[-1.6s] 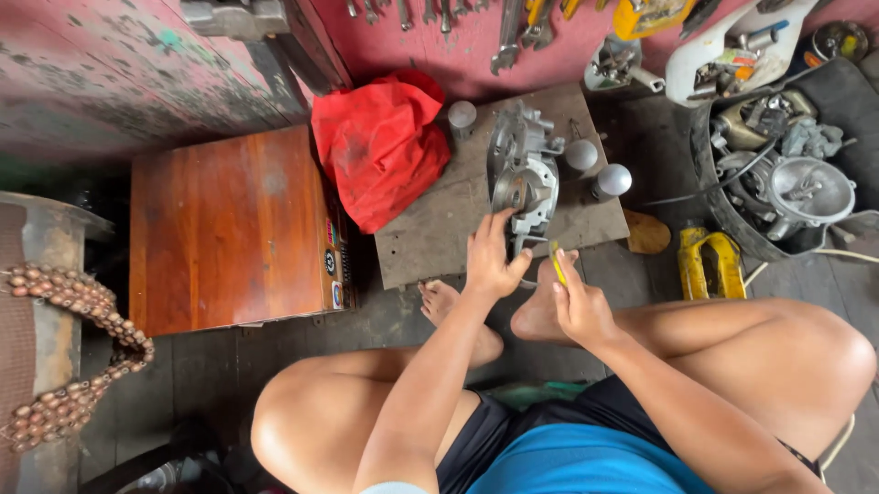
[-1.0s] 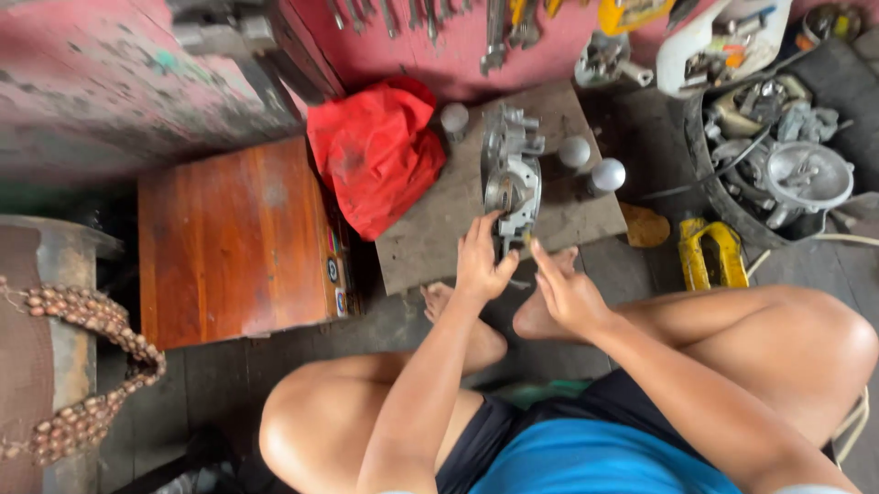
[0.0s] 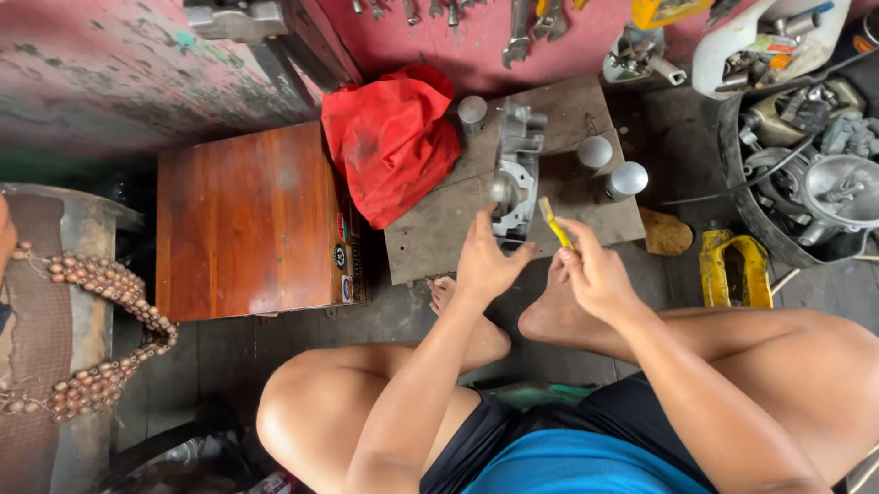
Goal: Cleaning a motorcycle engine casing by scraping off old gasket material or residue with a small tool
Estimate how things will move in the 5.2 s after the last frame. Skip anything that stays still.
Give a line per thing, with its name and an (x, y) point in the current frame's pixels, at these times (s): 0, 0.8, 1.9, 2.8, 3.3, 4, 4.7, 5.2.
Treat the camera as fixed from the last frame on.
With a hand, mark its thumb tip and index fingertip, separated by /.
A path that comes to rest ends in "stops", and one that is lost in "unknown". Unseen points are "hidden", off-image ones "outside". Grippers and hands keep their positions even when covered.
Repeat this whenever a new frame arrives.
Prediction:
silver metal engine casing: (516, 173) (515, 167) (493, 179) (518, 172) (512, 171) (504, 168) stops
yellow utility knife: (558, 229) (536, 217) (574, 220) (550, 205) (528, 185) (500, 174) (491, 187) (508, 191)
left hand: (535, 246)/(497, 207) (544, 246)/(517, 216) (488, 255)/(483, 215) (525, 238)/(507, 160) (506, 235)/(492, 173) (499, 222)/(478, 173) (507, 224)/(489, 184) (517, 232)/(492, 167)
right hand: (562, 253)/(552, 221) (570, 233)/(543, 222) (581, 244)/(572, 210) (562, 225)/(544, 204) (540, 206)/(522, 182) (513, 202)/(498, 178) (502, 209)/(489, 188) (520, 222)/(506, 197)

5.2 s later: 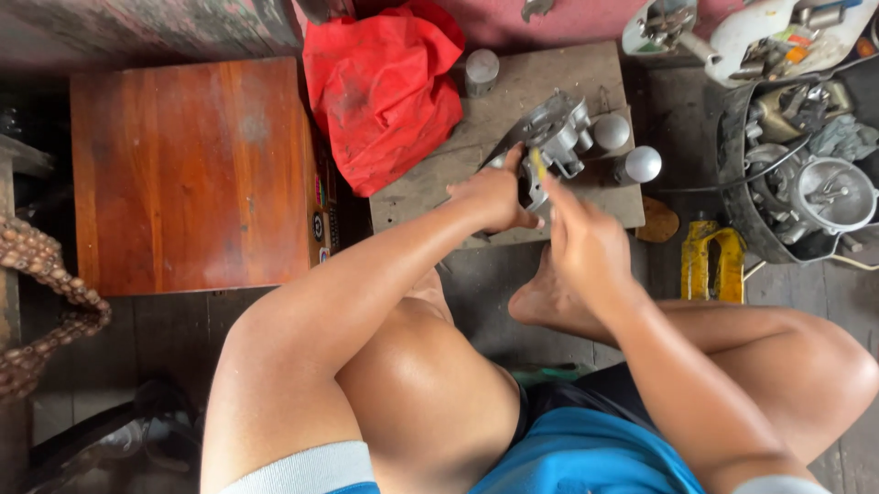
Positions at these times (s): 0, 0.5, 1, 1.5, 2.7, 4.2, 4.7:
yellow utility knife: (543, 174) (544, 183) (543, 201) (546, 165) (553, 211) (551, 190) (549, 162)
right hand: (553, 212)/(540, 182) (555, 218)/(543, 189) (559, 236)/(546, 208) (563, 200)/(546, 175) (562, 248)/(553, 224) (554, 213)/(541, 190) (554, 194)/(545, 174)

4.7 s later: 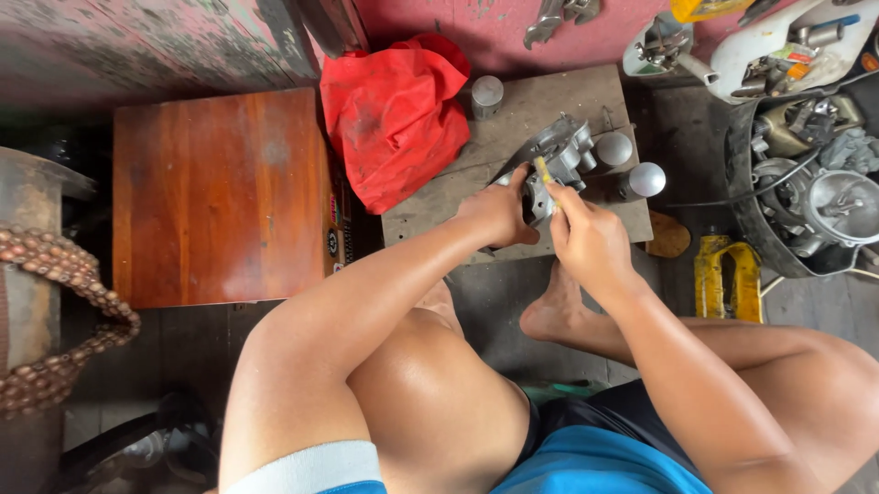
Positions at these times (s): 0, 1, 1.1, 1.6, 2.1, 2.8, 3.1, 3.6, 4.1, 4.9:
yellow utility knife: (548, 180) (543, 189) (543, 190) (542, 219) (542, 177) (538, 202) (536, 221) (545, 174) (540, 209) (535, 220)
right hand: (554, 210)/(545, 190) (550, 223)/(543, 200) (554, 224)/(544, 200) (555, 253)/(546, 227) (552, 213)/(546, 188) (550, 236)/(542, 214) (547, 254)/(540, 234) (556, 205)/(543, 184) (548, 239)/(544, 222) (548, 251)/(542, 234)

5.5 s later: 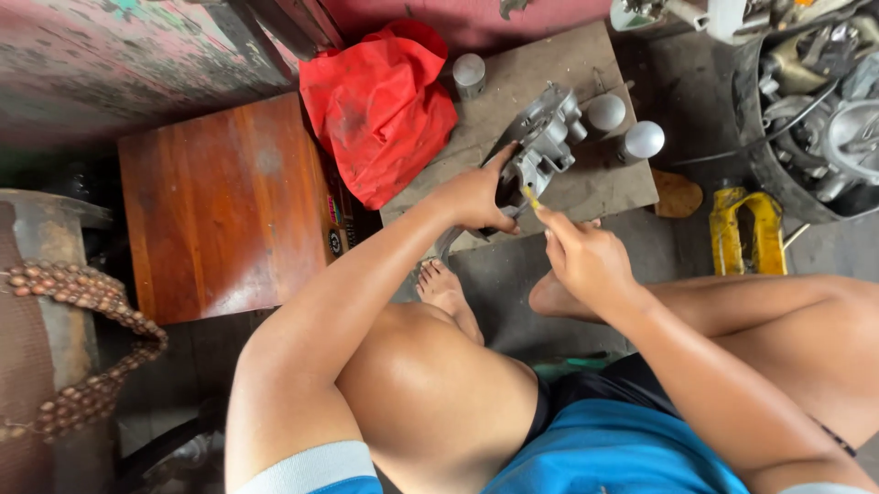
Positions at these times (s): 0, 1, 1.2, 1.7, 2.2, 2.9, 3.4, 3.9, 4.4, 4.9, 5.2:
yellow utility knife: (536, 204) (540, 203) (543, 193) (561, 204) (548, 207) (547, 196) (546, 210) (545, 220) (561, 208) (555, 234) (545, 240)
left hand: (523, 233)/(515, 145) (521, 234)/(515, 144) (520, 232)/(514, 143) (517, 228)/(511, 146) (524, 217)/(508, 147) (523, 218)/(507, 147) (522, 216)/(505, 148) (515, 213)/(502, 145) (516, 213)/(497, 149) (520, 214)/(508, 147) (519, 214)/(507, 148)
right hand: (552, 236)/(539, 217) (552, 233)/(540, 211) (554, 224)/(543, 202) (564, 218)/(553, 197) (551, 221)/(541, 200) (550, 207)/(538, 191) (546, 225)/(537, 209) (547, 233)/(539, 225) (554, 188)/(550, 171) (552, 200)/(550, 189) (542, 209)/(543, 198)

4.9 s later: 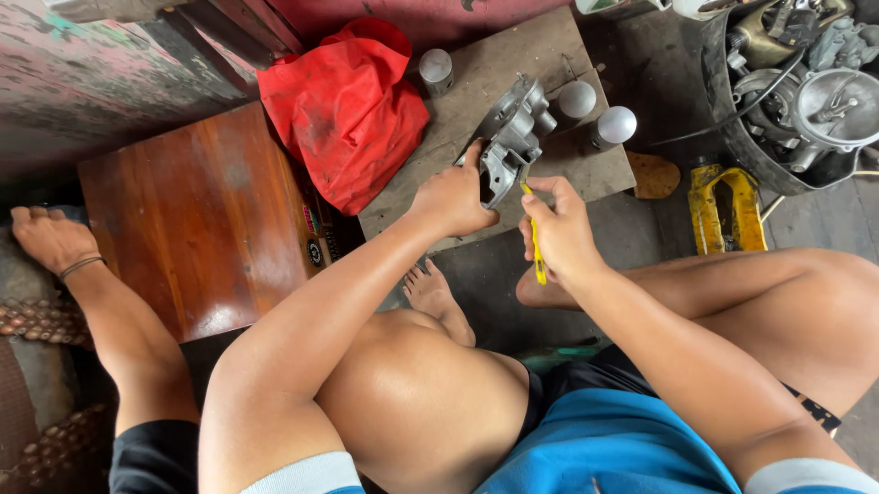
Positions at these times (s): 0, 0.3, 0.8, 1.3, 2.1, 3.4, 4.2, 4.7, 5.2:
silver metal engine casing: (505, 144) (507, 143) (494, 141) (494, 140) (488, 142) (477, 147) (483, 147) (484, 143) (493, 139)
yellow utility knife: (534, 231) (525, 237) (521, 200) (510, 187) (521, 181) (476, 186) (509, 167) (502, 178) (486, 163)
left hand: (497, 214)/(481, 145) (497, 213)/(480, 146) (486, 207)/(469, 141) (493, 209)/(469, 143) (488, 207)/(466, 141) (479, 206)/(457, 137) (482, 212)/(461, 142) (487, 215)/(465, 140) (496, 220)/(475, 142)
right hand: (529, 197)/(527, 185) (520, 207)/(520, 194) (520, 215)/(513, 189) (524, 211)/(510, 194) (528, 195)/(509, 169) (503, 207)/(482, 191) (521, 187)/(506, 169) (515, 201)/(498, 183) (519, 190)/(496, 171)

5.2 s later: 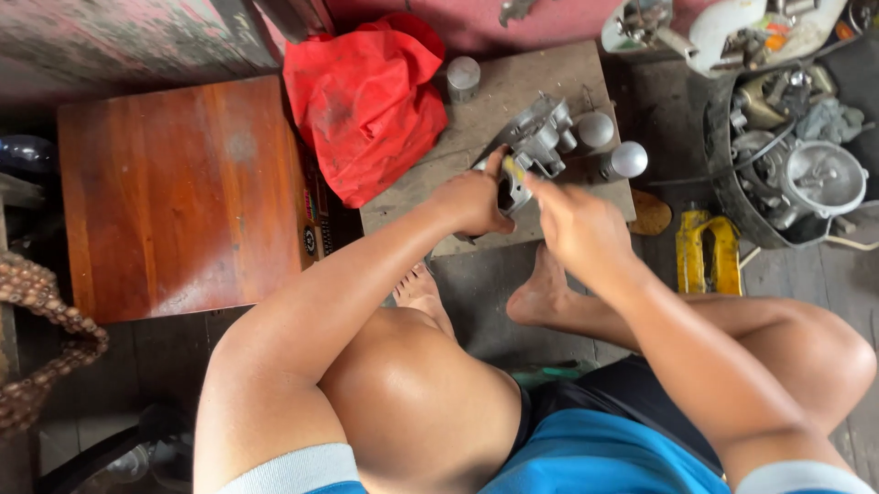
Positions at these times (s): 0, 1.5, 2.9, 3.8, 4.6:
silver metal engine casing: (525, 151) (502, 177) (490, 178) (492, 184) (496, 176)
yellow utility knife: (518, 173) (651, 255) (480, 191) (541, 185) (538, 197)
left hand: (516, 231)/(504, 151) (466, 235)/(483, 158) (476, 237)/(460, 187) (471, 226)/(471, 181) (473, 227)/(469, 180)
right hand: (546, 204)/(526, 182) (654, 273)/(650, 246) (492, 219)/(473, 195) (539, 197)/(531, 175) (546, 213)/(530, 192)

